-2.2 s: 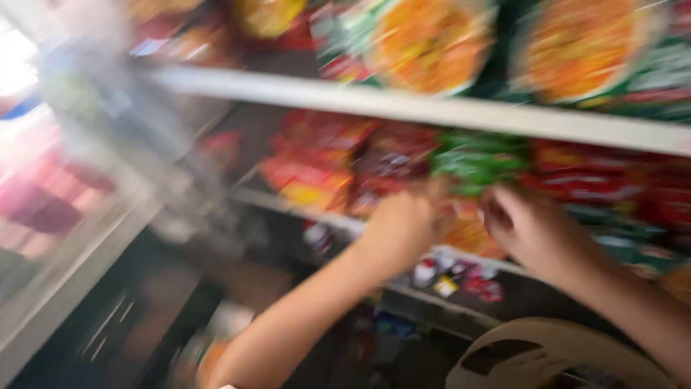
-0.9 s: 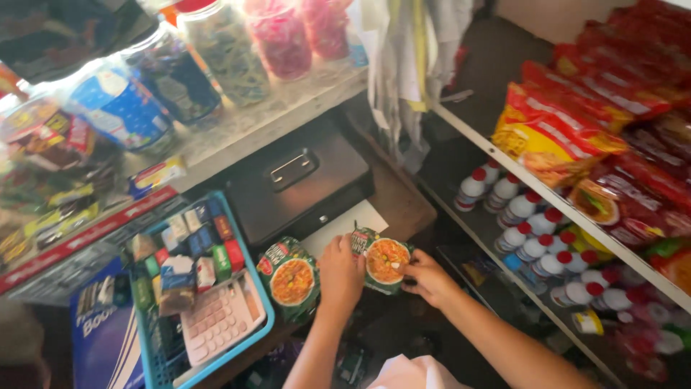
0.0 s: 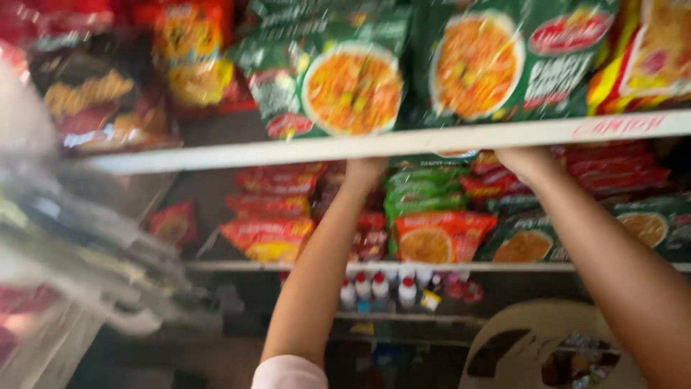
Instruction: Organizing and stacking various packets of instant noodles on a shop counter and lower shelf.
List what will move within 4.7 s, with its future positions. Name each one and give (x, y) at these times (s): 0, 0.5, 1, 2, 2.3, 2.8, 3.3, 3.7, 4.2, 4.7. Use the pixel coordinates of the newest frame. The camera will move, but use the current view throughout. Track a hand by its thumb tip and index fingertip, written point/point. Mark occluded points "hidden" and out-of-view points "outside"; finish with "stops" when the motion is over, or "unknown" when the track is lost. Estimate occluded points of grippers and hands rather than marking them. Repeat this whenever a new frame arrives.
green Pancit Canton noodle packet: hidden hidden hidden outside outside (257, 342) (443, 145) hidden hidden hidden
left hand: (398, 147)/(390, 128) (406, 137)/(402, 128) (390, 146)/(386, 144) outside outside (238, 347)/(222, 329) (400, 138)/(394, 125) (419, 114)/(419, 103) (408, 127)/(408, 117) (274, 384)/(259, 358)
right hand: (476, 139)/(477, 129) (483, 127)/(486, 119) (465, 140)/(471, 135) outside outside (311, 305)/(304, 276) (485, 120)/(485, 107) (480, 129)/(491, 109) (484, 120)/(489, 104) (320, 328)/(312, 324)

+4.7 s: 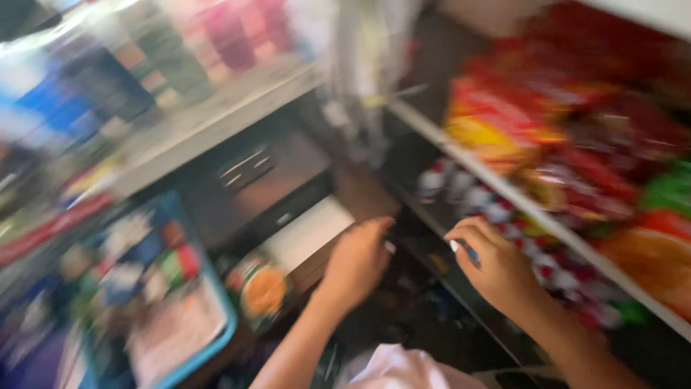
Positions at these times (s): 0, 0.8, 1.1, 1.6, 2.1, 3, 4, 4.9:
green Pancit Canton noodle packet: (259, 290) (329, 279) (460, 240) outside outside outside stops
yellow and red Xtra Big noodle packet: (499, 130) (499, 130) (499, 130) (499, 130) (499, 130) (499, 130) (526, 157) (546, 141)
left hand: (382, 251)/(387, 223) (317, 273)/(296, 263) (407, 237)/(407, 205) outside outside (392, 375)/(398, 367) (487, 160)/(482, 118) (482, 148)/(476, 109)
right hand: (456, 250)/(453, 241) (355, 276)/(351, 272) (481, 261)/(484, 239) outside outside unknown

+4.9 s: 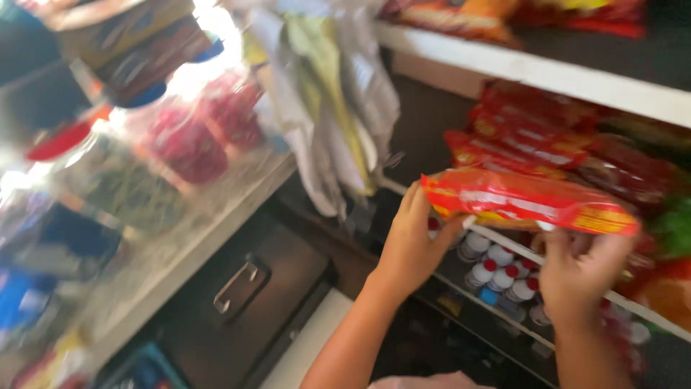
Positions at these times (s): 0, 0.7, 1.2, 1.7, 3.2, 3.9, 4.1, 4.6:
yellow and red Xtra Big noodle packet: (524, 202) outside outside (185, 332) (231, 339) stops
yellow and red Xtra Big noodle packet: (507, 158) hidden hidden hidden (509, 183) (467, 248) (354, 257) (213, 291)
left hand: (463, 220)/(443, 182) outside outside (215, 356)/(194, 337) (483, 190)/(468, 153) (423, 253)/(390, 225) (314, 260)/(291, 255) (202, 304)/(163, 304)
right hand: (545, 222)/(587, 204) (330, 347)/(326, 326) (326, 388)/(308, 371) (245, 306)/(227, 287) (552, 202)/(584, 172) (522, 203)/(532, 183) (392, 239)/(387, 213) (239, 267)/(223, 257)

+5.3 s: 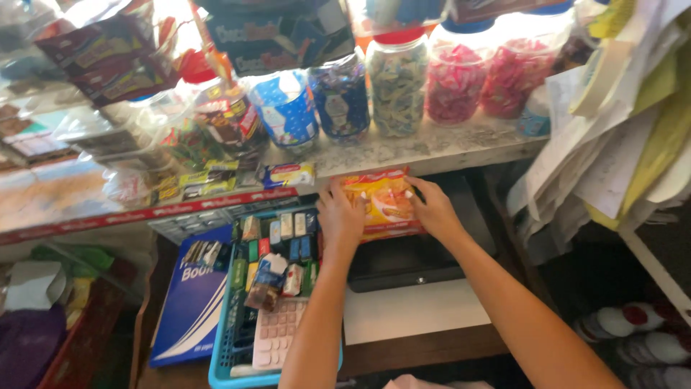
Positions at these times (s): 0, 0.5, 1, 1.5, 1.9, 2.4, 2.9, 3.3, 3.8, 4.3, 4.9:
yellow and red Xtra Big noodle packet: (378, 201) (375, 227) stops
red Xtra Big noodle packet: outside outside outside outside (569, 247) (364, 193) (367, 200) (375, 211) stops
yellow and red Xtra Big noodle packet: outside outside outside outside hidden hidden hidden hidden outside outside (484, 217)
left hand: (365, 197)/(341, 178) (682, 284)/outside outside outside (529, 220)/(499, 196) (339, 190)/(321, 173) (339, 188)/(315, 172) (545, 223)/(559, 201) outside outside (455, 206)/(434, 178)
right hand: (412, 196)/(410, 178) (677, 292)/(679, 274) outside outside (583, 262)/(623, 222) (392, 187)/(398, 162) (413, 186)/(413, 175) (567, 234)/(554, 224) outside outside (525, 211)/(541, 175)

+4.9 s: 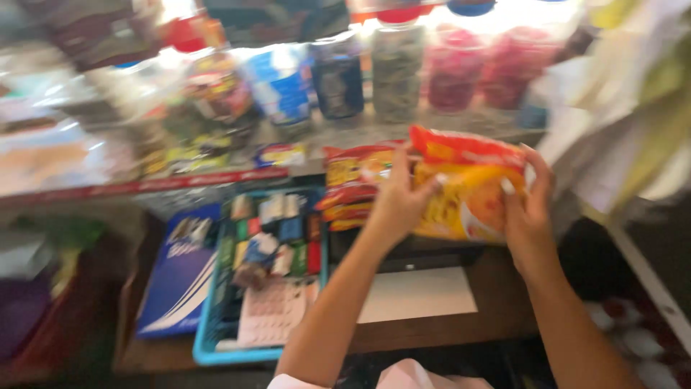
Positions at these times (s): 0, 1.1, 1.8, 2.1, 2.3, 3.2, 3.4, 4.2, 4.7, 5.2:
yellow and red Xtra Big noodle packet: (468, 187) (353, 161) (363, 167) stops
yellow and red cheese Xtra Big noodle packet: outside outside outside outside outside outside outside (348, 148) (361, 148) (355, 149)
left hand: (441, 175)/(423, 148) (326, 154)/(320, 157) (492, 152)/(477, 155) outside outside outside (647, 200)/(638, 174) (318, 134)/(310, 135) (322, 124)/(302, 125) (463, 142)/(468, 105)
right hand: (506, 182)/(524, 149) (389, 146)/(366, 158) (513, 187)/(497, 181) outside outside outside outside (381, 133)/(382, 122) (399, 131)/(398, 130) (472, 159)/(473, 144)

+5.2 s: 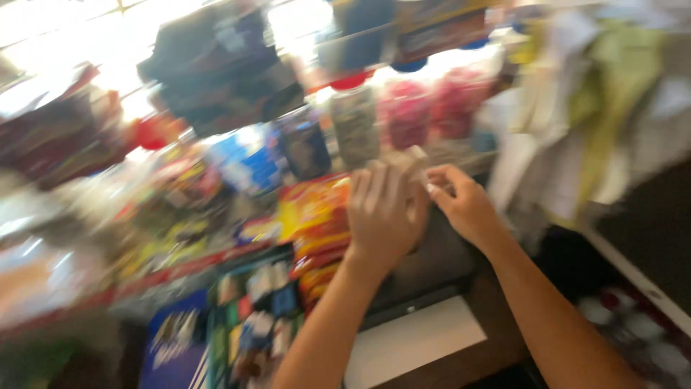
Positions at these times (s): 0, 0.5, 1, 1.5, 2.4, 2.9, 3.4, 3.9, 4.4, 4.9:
yellow and red Xtra Big noodle packet: outside outside outside outside (429, 213) (403, 226) stops
yellow and red Xtra Big noodle packet: hidden hidden hidden outside outside outside outside outside outside (499, 227)
left hand: (417, 182)/(412, 151) outside outside outside (444, 241)/(425, 207) (472, 240)/(468, 214) outside outside outside (482, 245)/(446, 221)
right hand: (433, 189)/(431, 175) outside outside outside (458, 210)/(458, 194) (466, 228)/(463, 211) outside outside outside (530, 256)/(531, 229)

